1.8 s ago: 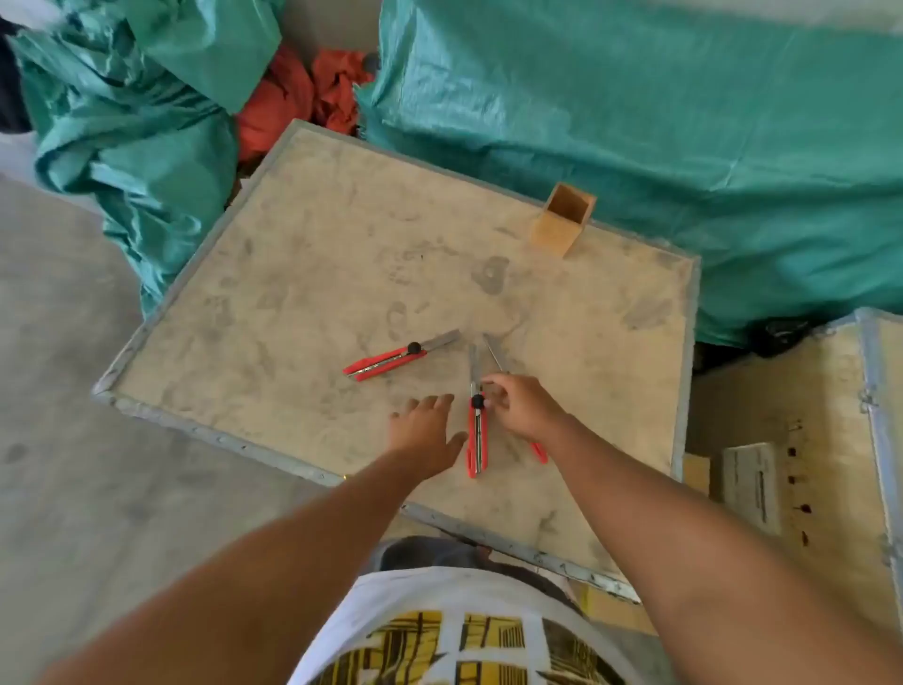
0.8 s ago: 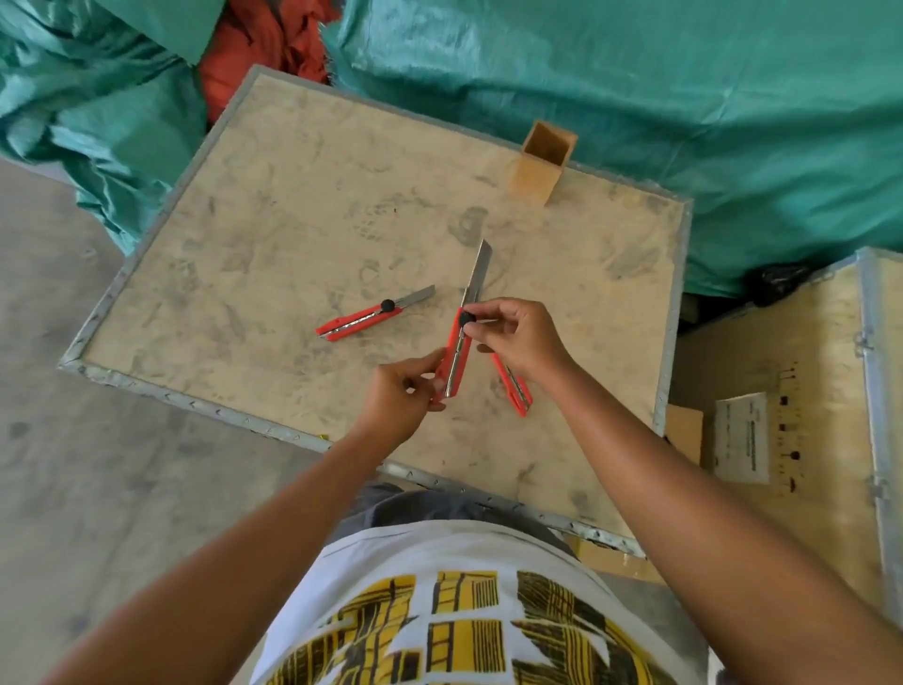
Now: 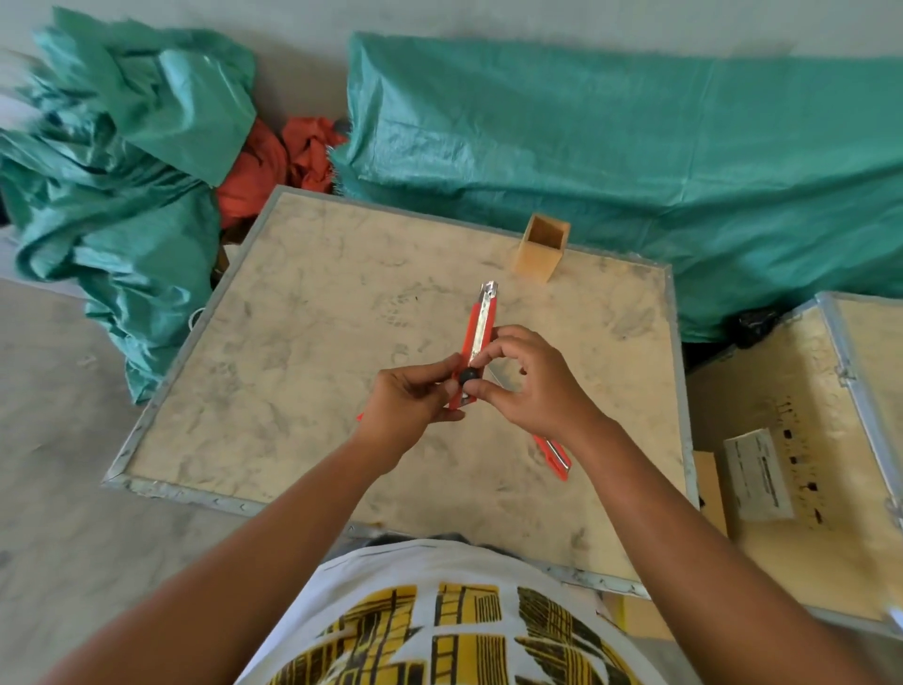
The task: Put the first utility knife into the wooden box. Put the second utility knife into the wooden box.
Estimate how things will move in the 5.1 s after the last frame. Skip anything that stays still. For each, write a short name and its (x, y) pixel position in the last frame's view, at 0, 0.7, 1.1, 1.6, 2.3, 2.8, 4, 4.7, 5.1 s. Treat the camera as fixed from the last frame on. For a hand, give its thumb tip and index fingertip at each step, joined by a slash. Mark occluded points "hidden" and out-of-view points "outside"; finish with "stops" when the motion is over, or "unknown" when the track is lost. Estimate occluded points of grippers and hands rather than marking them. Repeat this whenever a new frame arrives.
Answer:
red utility knife: (477, 343) (536, 302) (572, 242) (568, 214) (557, 229) stops
red utility knife: (360, 417) (360, 417) (360, 417) (360, 417) (360, 417) (360, 417) (429, 398) (487, 325) (502, 315)
left hand: (454, 387)/(461, 361) (509, 339)/(518, 319) (547, 270)/(554, 253) (548, 227)/(548, 198) (539, 243)/(530, 214) (431, 330)/(426, 308) (394, 396)/(412, 365) (482, 359)/(486, 318) (496, 355)/(500, 314)
right hand: (466, 385)/(471, 364) (519, 338)/(531, 322) (585, 238)/(583, 219) (579, 209)/(579, 191) (571, 236)/(570, 220) (467, 337)/(464, 323) (430, 364)/(430, 354) (495, 352)/(487, 336) (507, 353)/(503, 329)

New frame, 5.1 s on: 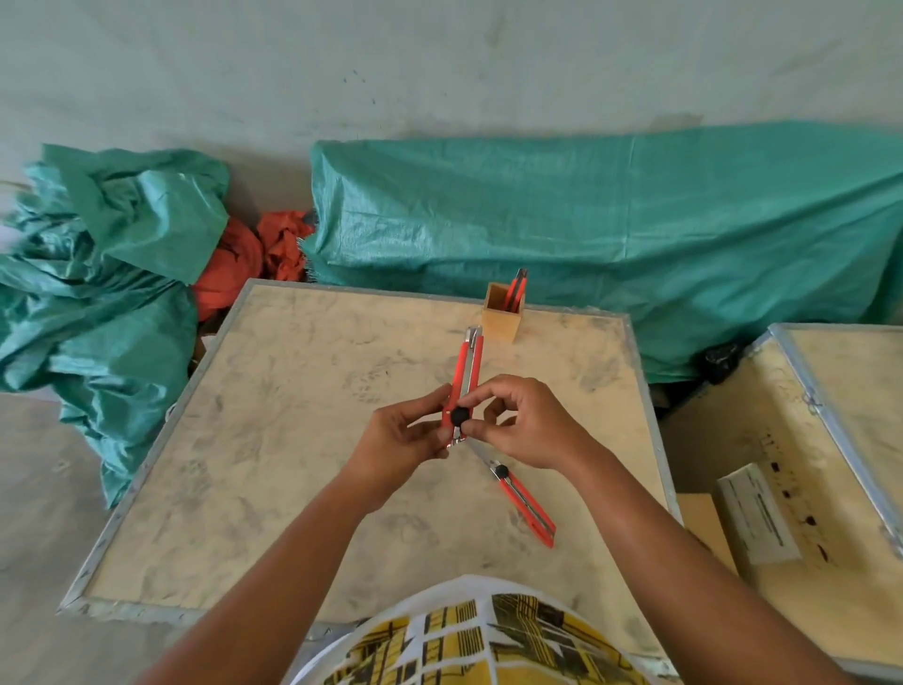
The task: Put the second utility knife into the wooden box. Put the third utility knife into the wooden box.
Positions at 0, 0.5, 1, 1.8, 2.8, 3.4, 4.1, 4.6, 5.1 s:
red utility knife: (464, 386) (482, 374) (476, 360) (490, 357) (512, 289) stops
left hand: (452, 432)/(453, 390) (449, 425)/(456, 389) (448, 412)/(455, 378) (462, 401)/(470, 372) (500, 315)/(487, 281) (500, 312)/(501, 286) (505, 475)/(484, 454) (535, 526)/(525, 508) (529, 519)/(524, 488)
right hand: (462, 428)/(456, 405) (464, 424)/(462, 403) (461, 403)/(463, 380) (483, 370)/(480, 354) (520, 290)/(512, 275) (525, 300)/(521, 284) (528, 446)/(515, 435) (516, 480)/(499, 471) (525, 462)/(519, 449)

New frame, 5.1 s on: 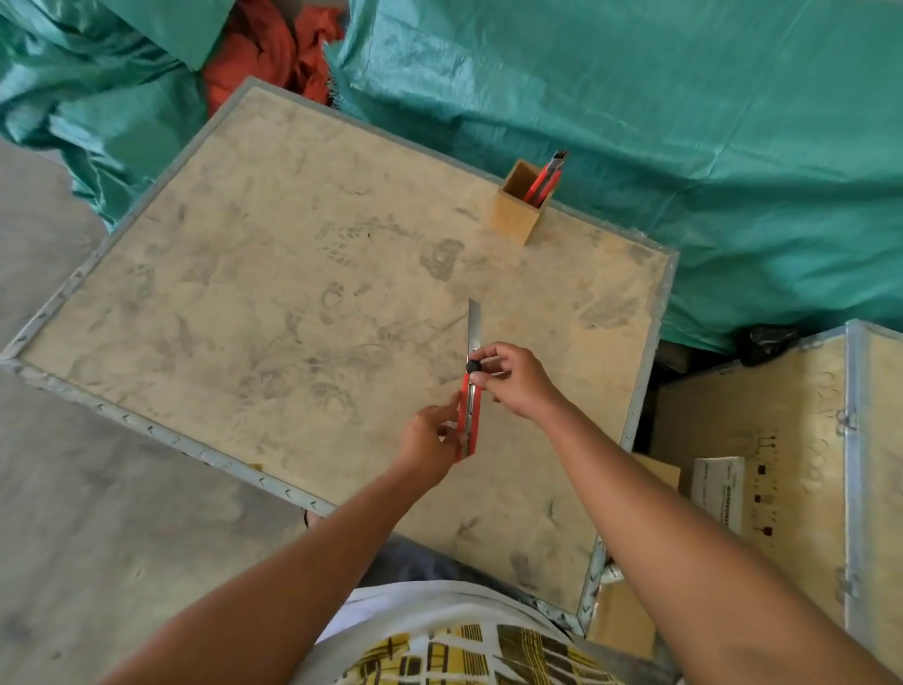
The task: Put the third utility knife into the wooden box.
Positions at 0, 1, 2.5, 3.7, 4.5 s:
red utility knife: (470, 400) (364, 318) (390, 279) (561, 155) (527, 176)
left hand: (453, 434)/(463, 403) (323, 344)/(346, 294) (344, 329)/(374, 266) (513, 172)/(526, 135) (511, 201)/(526, 173)
right hand: (473, 377)/(472, 362) (347, 320)/(344, 295) (343, 325)/(348, 294) (558, 157)/(572, 128) (535, 186)/(544, 160)

